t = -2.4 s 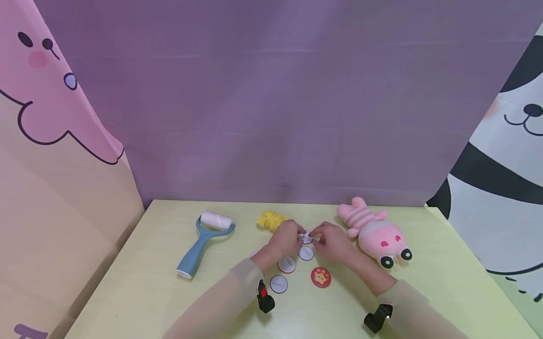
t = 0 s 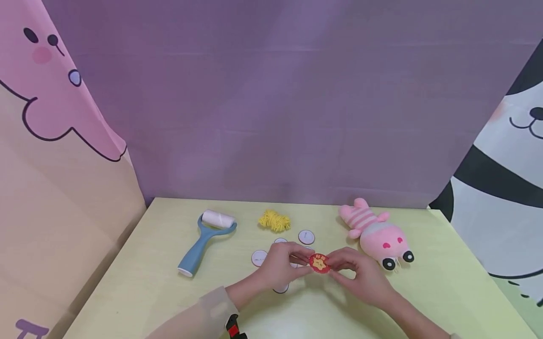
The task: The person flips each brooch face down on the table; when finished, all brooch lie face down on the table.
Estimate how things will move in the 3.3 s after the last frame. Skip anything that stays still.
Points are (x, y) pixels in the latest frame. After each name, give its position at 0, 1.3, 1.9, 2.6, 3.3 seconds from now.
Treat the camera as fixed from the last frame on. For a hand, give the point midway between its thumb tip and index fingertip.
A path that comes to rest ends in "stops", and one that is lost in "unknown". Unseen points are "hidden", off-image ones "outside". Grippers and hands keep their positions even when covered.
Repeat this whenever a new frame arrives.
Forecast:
round red paw-print brooch with white back: (320, 264) (318, 251) (317, 257) (313, 268) (312, 278)
left hand: (324, 259) (320, 246) (323, 255) (320, 265) (320, 277)
right hand: (334, 265) (333, 246) (331, 250) (325, 265) (323, 274)

